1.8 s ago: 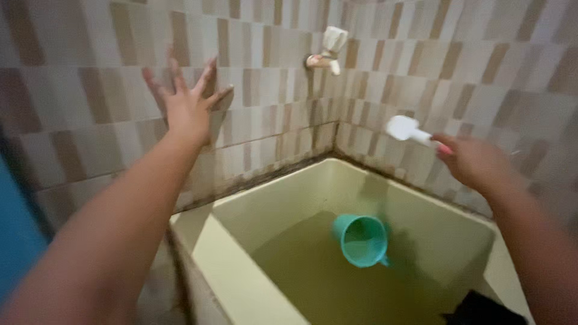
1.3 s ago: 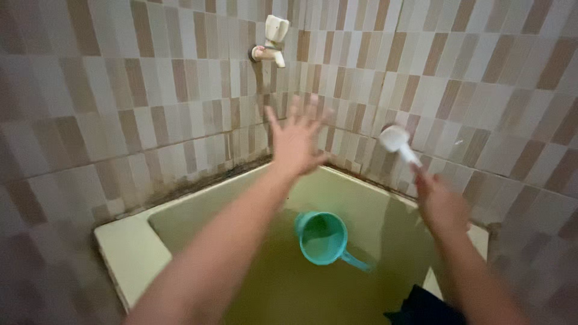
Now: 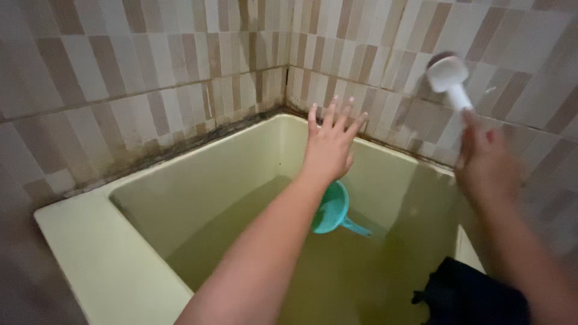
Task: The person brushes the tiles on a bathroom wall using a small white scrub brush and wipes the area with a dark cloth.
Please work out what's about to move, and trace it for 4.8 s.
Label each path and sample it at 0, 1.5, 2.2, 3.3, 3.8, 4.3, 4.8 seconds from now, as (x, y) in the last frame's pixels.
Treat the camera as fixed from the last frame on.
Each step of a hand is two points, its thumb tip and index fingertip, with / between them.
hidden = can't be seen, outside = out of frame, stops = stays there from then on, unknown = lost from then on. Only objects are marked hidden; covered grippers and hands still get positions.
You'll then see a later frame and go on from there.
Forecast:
white scrub brush with pink handle: (461, 101) (428, 124) (440, 108) (401, 129) (437, 105) (406, 135) (413, 129)
left hand: (345, 154)/(365, 113) (317, 159)/(340, 128) (318, 162)/(338, 130) (339, 155)/(357, 136) (335, 155)/(352, 138) (333, 151)/(363, 126) (328, 151)/(358, 125)
right hand: (463, 140)/(464, 116) (439, 152)/(442, 145) (447, 140)/(447, 124) (415, 154)/(414, 141) (444, 137)/(444, 118) (419, 160)/(416, 151) (430, 151)/(437, 165)

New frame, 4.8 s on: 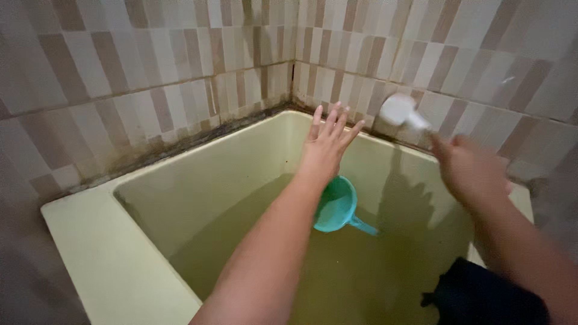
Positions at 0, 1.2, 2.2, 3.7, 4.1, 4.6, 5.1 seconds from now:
white scrub brush with pink handle: (419, 123) (447, 104) (431, 119) (414, 126) (416, 123) (426, 116) (423, 119)
left hand: (332, 148)/(362, 119) (340, 148)/(362, 122) (345, 147)/(352, 131) (342, 150)/(349, 136) (344, 149)/(352, 135) (343, 150)/(351, 135) (347, 147)/(351, 134)
right hand: (438, 145)/(445, 160) (459, 126)/(463, 151) (446, 149)/(444, 138) (427, 135)/(443, 152) (432, 142)/(443, 154) (444, 135)/(449, 161) (444, 141)/(453, 158)

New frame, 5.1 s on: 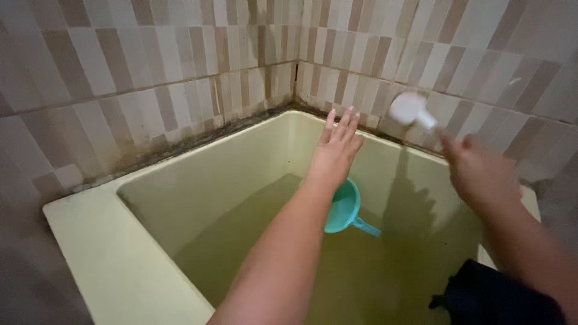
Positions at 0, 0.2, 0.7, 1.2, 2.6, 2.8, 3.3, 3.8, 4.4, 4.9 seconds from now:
white scrub brush with pink handle: (427, 122) (416, 136) (433, 120) (456, 116) (501, 155) (548, 132) (540, 148) (525, 154) (556, 146) (530, 165)
left hand: (351, 149)/(355, 136) (351, 149)/(355, 136) (348, 152)/(355, 137) (353, 159)/(383, 129) (356, 162)/(397, 135) (354, 160)/(396, 137) (357, 155)/(396, 133) (351, 162)/(396, 137) (352, 154)/(399, 138) (353, 153)/(398, 139)
right hand: (448, 144)/(457, 161) (435, 162)/(427, 148) (450, 141)/(457, 164) (480, 154)/(476, 140) (544, 176)/(543, 177) outside/(576, 160) (570, 182)/(567, 177) (557, 188)/(554, 173) (573, 186)/(575, 172) (558, 200)/(560, 193)

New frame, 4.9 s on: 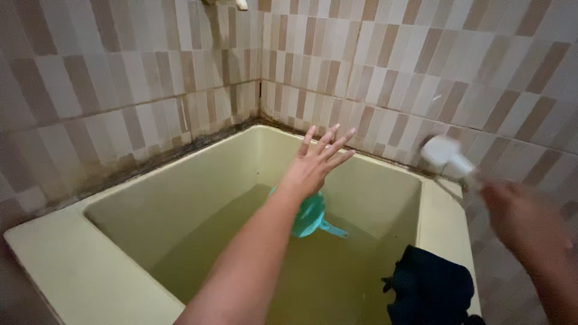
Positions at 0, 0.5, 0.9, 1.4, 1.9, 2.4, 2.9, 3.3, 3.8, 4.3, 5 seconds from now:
white scrub brush with pink handle: (463, 166) (442, 176) (458, 172) (494, 146) (452, 158) (471, 93) outside outside outside outside outside
left hand: (317, 165)/(355, 150) (314, 167)/(349, 146) (314, 165)/(348, 145) (318, 165)/(349, 145) (325, 165)/(342, 123) (360, 117)/(355, 50) outside outside outside outside outside
right hand: (487, 194)/(488, 189) (466, 205)/(465, 187) (487, 205)/(489, 195) (510, 178)/(508, 166) (479, 185)/(477, 183) (525, 123)/(492, 104) outside outside outside outside outside

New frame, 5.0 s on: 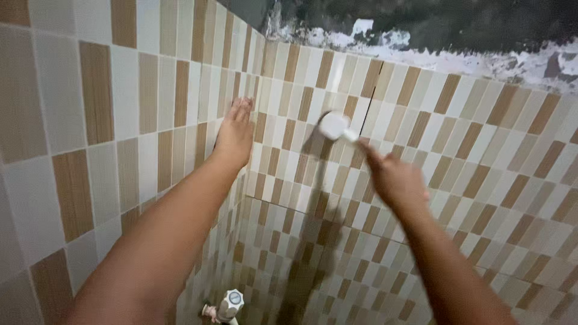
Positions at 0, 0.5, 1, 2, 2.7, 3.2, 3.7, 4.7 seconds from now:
white scrub brush with pink handle: (352, 136) (403, 135) (495, 164) (375, 135) (373, 117) (367, 98) (338, 101) (330, 82)
left hand: (249, 137)/(253, 111) (253, 153)/(277, 123) (245, 151)/(290, 136) (245, 157)/(285, 128) (259, 146)/(292, 125) (258, 150)/(290, 129) (256, 150)/(289, 130) (254, 148)/(291, 128)
right hand: (377, 158)/(374, 143) (404, 158)/(400, 169) (469, 190)/(501, 168) (378, 174)/(379, 153) (388, 149)/(391, 143) (372, 127)/(376, 116) (346, 127)/(349, 134) (340, 112)/(338, 88)

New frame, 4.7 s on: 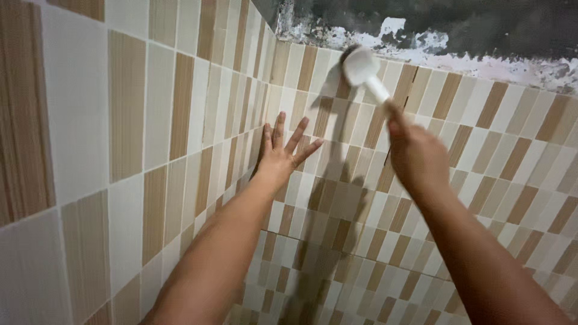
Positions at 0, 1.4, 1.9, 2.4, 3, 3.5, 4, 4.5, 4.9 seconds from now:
white scrub brush with pink handle: (377, 90) (472, 178) (565, 186) outside (452, 181) (484, 169) (497, 173) (411, 190) (421, 184)
left hand: (276, 162)/(321, 140) (280, 163)/(322, 141) (263, 174)/(315, 140) (256, 184)/(301, 138) (300, 195)/(313, 145) (294, 213)/(326, 168) (295, 214)/(335, 172) (283, 226)/(325, 183) (271, 211)/(307, 169)
right hand: (388, 124)/(386, 97) (488, 213)/(488, 198) (566, 206)/(573, 195) outside (483, 214)/(477, 187) (493, 204)/(490, 194) (485, 202)/(485, 189) (436, 219)/(433, 206) (450, 213)/(449, 200)

